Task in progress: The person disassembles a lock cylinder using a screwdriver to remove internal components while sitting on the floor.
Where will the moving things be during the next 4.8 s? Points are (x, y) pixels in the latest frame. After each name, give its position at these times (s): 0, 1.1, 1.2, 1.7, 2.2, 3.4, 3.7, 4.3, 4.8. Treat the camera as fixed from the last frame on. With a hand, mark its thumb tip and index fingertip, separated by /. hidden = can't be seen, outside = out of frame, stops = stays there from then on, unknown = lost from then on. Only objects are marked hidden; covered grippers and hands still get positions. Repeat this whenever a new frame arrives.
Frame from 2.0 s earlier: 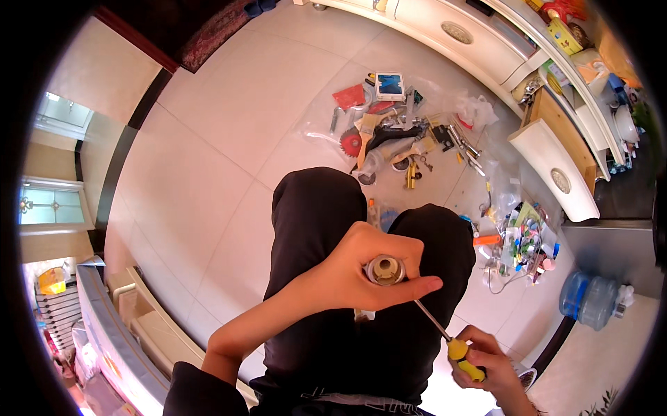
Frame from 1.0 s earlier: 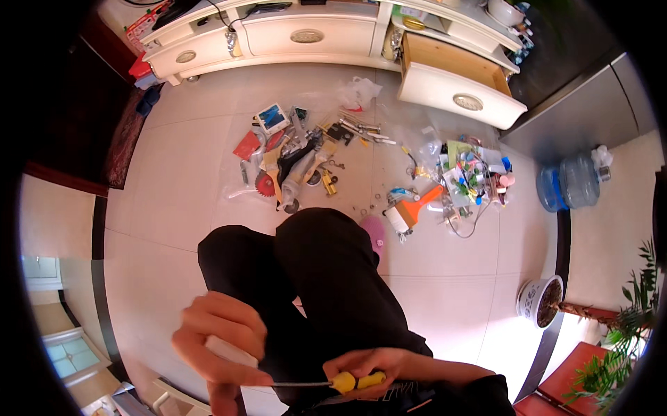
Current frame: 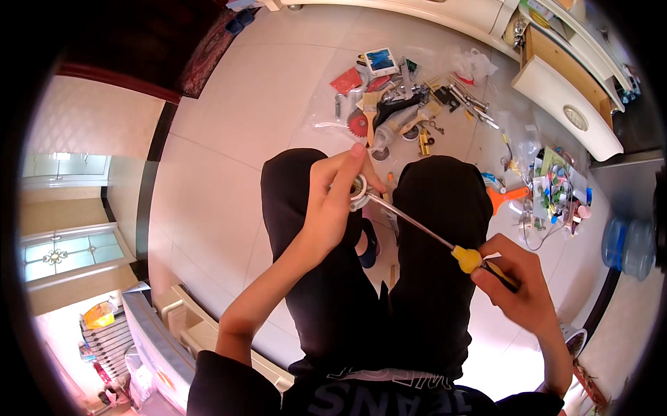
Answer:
yellow and black screwdriver: (463, 256) (419, 271) (415, 271) (501, 139) (471, 167) (480, 219) (471, 245) (483, 239) (487, 210)
white and metal lock cylinder: (357, 191) (227, 36) (236, 35) (368, 100) (367, 186) (327, 163) (331, 194) (326, 200) (322, 201)
left hand: (360, 146)/(377, 193) (47, 218)/(312, 66) (43, 184)/(314, 58) (366, 79)/(375, 90) (368, 175)/(370, 177) (329, 159)/(339, 157) (325, 184)/(330, 189) (321, 190)/(328, 193) (320, 192)/(328, 194)
right hand: (475, 276)/(482, 266) (459, 254)/(420, 283) (459, 256)/(418, 286) (503, 160)/(485, 156) (465, 173)/(465, 175) (476, 228)/(481, 223) (466, 253)/(476, 250) (482, 251)/(491, 241) (493, 221)/(494, 209)

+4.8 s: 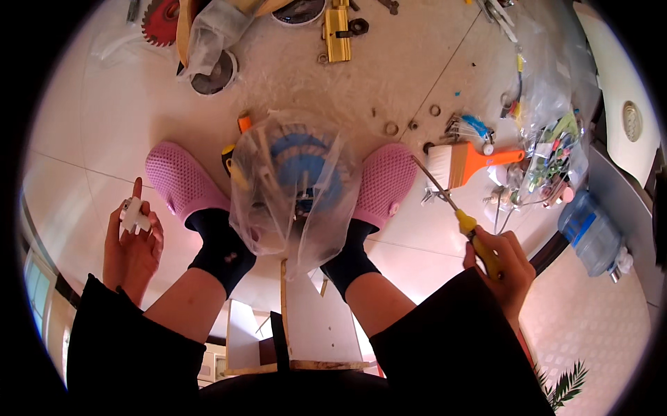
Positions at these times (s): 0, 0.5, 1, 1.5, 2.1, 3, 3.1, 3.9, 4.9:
yellow and black screwdriver: (464, 220) (455, 217) (444, 205) (464, 216) (457, 215) (415, 227) (416, 241) (400, 227) (440, 244)
white and metal lock cylinder: (132, 214) (123, 214) (126, 211) (118, 214) (120, 210) (124, 214) (124, 214) (121, 214) (128, 210)
left hand: (121, 202)/(138, 191) (121, 204)/(137, 193) (117, 209)/(132, 196) (115, 210)/(130, 195) (111, 207)/(127, 192) (116, 206)/(127, 184) stops
right hand: (470, 249)/(479, 231) (468, 246)/(477, 231) (466, 241)/(467, 228) (476, 237)/(480, 223) (464, 234)/(471, 224) (422, 252)/(419, 247) (423, 256)/(419, 250) (419, 239)/(413, 245) (437, 226)/(431, 241)

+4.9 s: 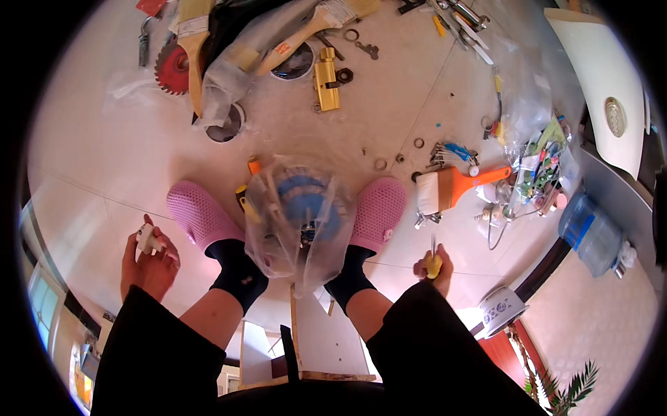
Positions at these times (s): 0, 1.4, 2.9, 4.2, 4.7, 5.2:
yellow and black screwdriver: (434, 262) (416, 242) (401, 249) (443, 237) (421, 225) (439, 253)
white and metal lock cylinder: (148, 239) (153, 261) (148, 252) (165, 235) (175, 223) (179, 237)
left hand: (138, 234)/(146, 218) (145, 252)/(151, 238) (143, 246)/(150, 228) (156, 233)/(167, 217) (164, 214)/(178, 199) (184, 224)/(196, 211)
right hand: (430, 246)/(425, 260) (429, 247)/(406, 262) (399, 262)/(408, 260) (424, 257)/(427, 255) (428, 245)/(436, 241) (425, 263)/(432, 259)

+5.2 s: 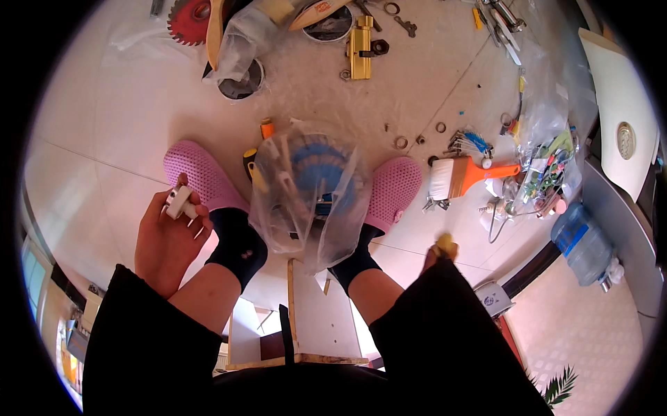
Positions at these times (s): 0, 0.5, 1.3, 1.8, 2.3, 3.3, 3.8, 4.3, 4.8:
yellow and black screwdriver: (444, 241) (437, 228) (435, 228) (419, 253) (436, 254) (420, 242) (439, 252) (444, 250) (428, 222)
white and metal lock cylinder: (180, 203) (187, 209) (180, 215) (184, 225) (182, 223) (161, 240) (159, 225) stops
left hand: (187, 188)/(201, 175) (181, 199)/(194, 186) (175, 207)/(187, 197) (179, 212)/(191, 202) (177, 212)/(189, 203) (151, 223)/(162, 205) (150, 219)/(163, 201) stops
right hand: (429, 250)/(436, 246) (439, 249)/(450, 239) (415, 255)/(424, 250) (408, 257)/(415, 251) (418, 254)/(427, 249) (419, 246)/(425, 239) (414, 249)/(422, 246) (427, 248)/(435, 248) (417, 235)/(427, 230)

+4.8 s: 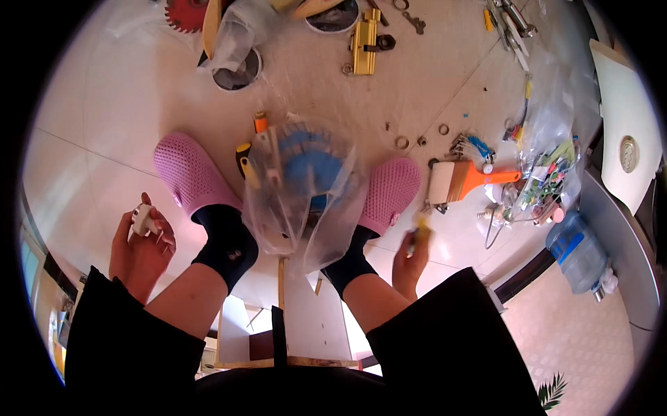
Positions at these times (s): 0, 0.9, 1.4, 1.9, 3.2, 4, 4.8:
yellow and black screwdriver: (422, 224) (421, 239) (412, 226) (454, 226) (438, 210) (519, 141) (480, 144)
white and metal lock cylinder: (143, 219) (144, 222) (125, 198) (114, 174) (116, 176) (139, 179) (119, 212)
blue bundle of metal pins: (476, 146) (476, 146) (476, 146) (476, 146) (476, 146) (476, 144) (500, 132)
left hand: (134, 214)/(146, 195) (138, 213)/(147, 195) (114, 187)/(128, 170) (107, 167)/(121, 145) (106, 167)/(118, 145) (127, 167)/(143, 148) (113, 205)/(121, 186)
right hand: (410, 236)/(420, 232) (413, 244)/(421, 239) (415, 237)/(423, 228) (430, 234)/(440, 227) (429, 230)/(438, 224) (485, 149)/(487, 158) (476, 154)/(487, 137)

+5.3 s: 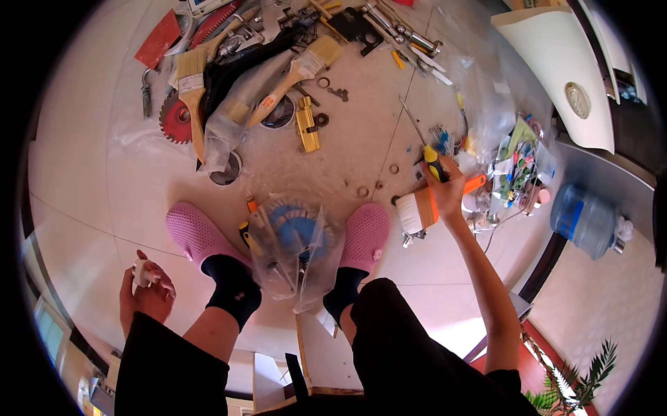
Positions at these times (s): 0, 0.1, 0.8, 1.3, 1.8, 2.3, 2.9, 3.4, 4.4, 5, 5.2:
yellow and black screwdriver: (429, 154) (430, 154) (420, 156) (436, 195) (336, 189) (343, 195) (369, 198) (406, 157) (464, 152) (425, 160) (379, 154)
white and metal lock cylinder: (142, 274) (141, 269) (147, 260) (203, 232) (255, 207) (275, 201) (259, 197) (245, 228) (239, 302) (239, 294) (239, 293)
small black screw: hidden hidden (408, 164) (413, 193) (301, 222) (296, 213) (329, 193) (359, 145) (359, 145) (359, 145) hidden
blue bundle of metal pins: (441, 139) (441, 139) (441, 139) (441, 139) (441, 139) (441, 139) (441, 139) (441, 139) (440, 143) (387, 147) (362, 145)
left hand: (145, 272)/(149, 256) (147, 272)/(151, 256) (164, 258)/(167, 237) (231, 235)/(232, 205) (269, 233)/(269, 194) (268, 199)/(296, 178) (243, 192)/(264, 175) (223, 219)/(250, 210) (230, 301)/(239, 291) (232, 293)/(243, 284) (233, 292)/(243, 283)
right hand: (424, 166)/(430, 157) (423, 166)/(429, 159) (415, 168)/(421, 161) (407, 202)/(416, 196) (298, 234)/(309, 224) (287, 236)/(299, 224) (321, 214)/(329, 207) (380, 160)/(393, 178) (445, 158)/(449, 155) (409, 169)/(417, 171) (371, 170)/(382, 167)

